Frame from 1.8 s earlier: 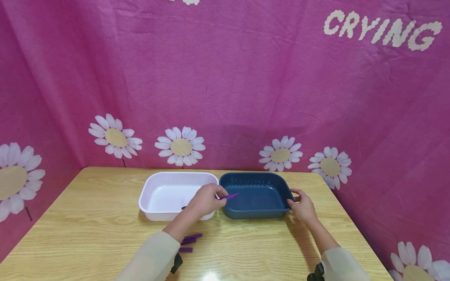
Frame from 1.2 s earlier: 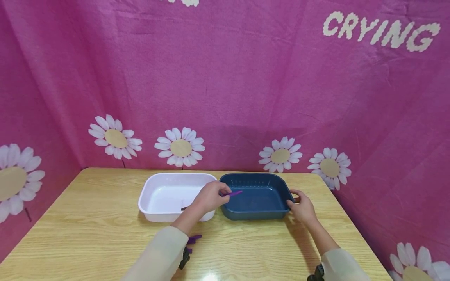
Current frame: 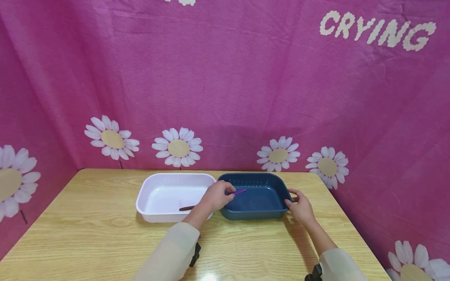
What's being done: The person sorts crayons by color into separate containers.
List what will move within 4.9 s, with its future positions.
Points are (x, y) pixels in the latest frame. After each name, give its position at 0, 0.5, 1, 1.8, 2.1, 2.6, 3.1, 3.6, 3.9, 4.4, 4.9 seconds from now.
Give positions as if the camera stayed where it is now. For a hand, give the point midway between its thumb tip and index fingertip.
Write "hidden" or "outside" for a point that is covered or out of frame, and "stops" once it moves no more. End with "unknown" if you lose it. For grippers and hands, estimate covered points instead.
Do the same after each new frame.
purple crayon: (236, 193) (238, 209) stops
left hand: (238, 192) (240, 192) (238, 192) (226, 196) (221, 198) (213, 209) (205, 228) (196, 244) (191, 247) (180, 250) (179, 247)

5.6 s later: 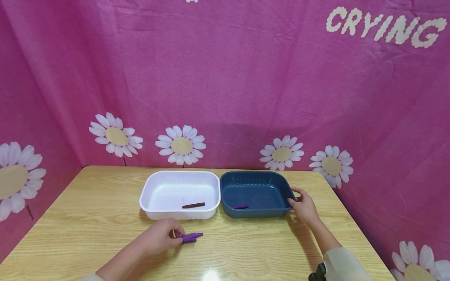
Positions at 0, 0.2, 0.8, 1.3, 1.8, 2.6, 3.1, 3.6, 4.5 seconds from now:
purple crayon: (185, 237) (187, 233) (191, 226) (195, 219) (200, 212) (213, 203) (223, 200) (229, 197) (236, 192)
left hand: (188, 235) (190, 233) (194, 224) (197, 216) (203, 211) (216, 202) (225, 199) (231, 196) (238, 191)

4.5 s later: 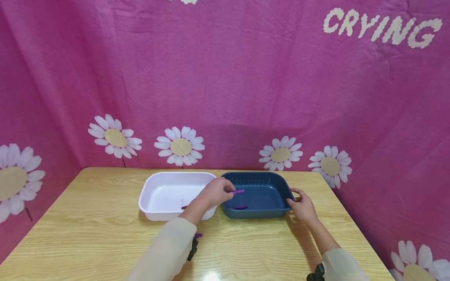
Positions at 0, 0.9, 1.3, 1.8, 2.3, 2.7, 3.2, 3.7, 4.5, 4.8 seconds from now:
left hand: (237, 191) (242, 189) (241, 190) (236, 191) (228, 193) (220, 197) (215, 201) (208, 212) (193, 228) (190, 233)

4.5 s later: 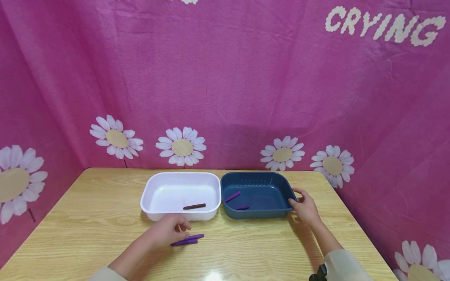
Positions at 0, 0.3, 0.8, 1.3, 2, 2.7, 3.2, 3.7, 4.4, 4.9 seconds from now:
purple crayon: (192, 237) (192, 237) (192, 237) (192, 236) (190, 236) (188, 230) (190, 226) (195, 223) (199, 219) (202, 216)
left hand: (194, 228) (192, 233) (192, 236) (191, 236) (190, 233) (189, 228) (190, 224) (194, 219) (198, 215) (200, 213)

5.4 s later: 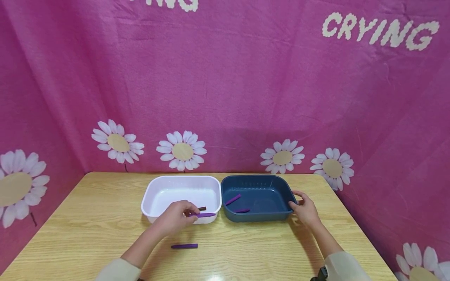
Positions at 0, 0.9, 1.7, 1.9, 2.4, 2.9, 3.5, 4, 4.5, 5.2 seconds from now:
purple crayon: (204, 215) (210, 208) (219, 202) (223, 200) (233, 197) (240, 196) (245, 196) (247, 208) hidden hidden
left hand: (202, 213) (209, 206) (218, 201) (221, 199) (230, 195) (238, 195) (244, 195) (248, 196) (246, 195) (237, 196)

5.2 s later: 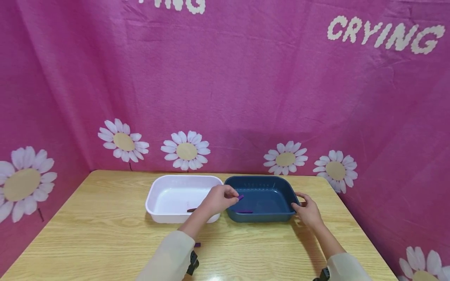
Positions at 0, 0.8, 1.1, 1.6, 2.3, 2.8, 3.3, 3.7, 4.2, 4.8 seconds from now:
purple crayon: (198, 244) (198, 244) (198, 244) (198, 244) (198, 244) (198, 244) (198, 244) (192, 241) (190, 242) (195, 234)
left hand: (241, 197) (232, 206) (228, 210) (215, 217) (199, 228) (192, 236) (189, 241) (190, 242) (190, 243) (194, 233)

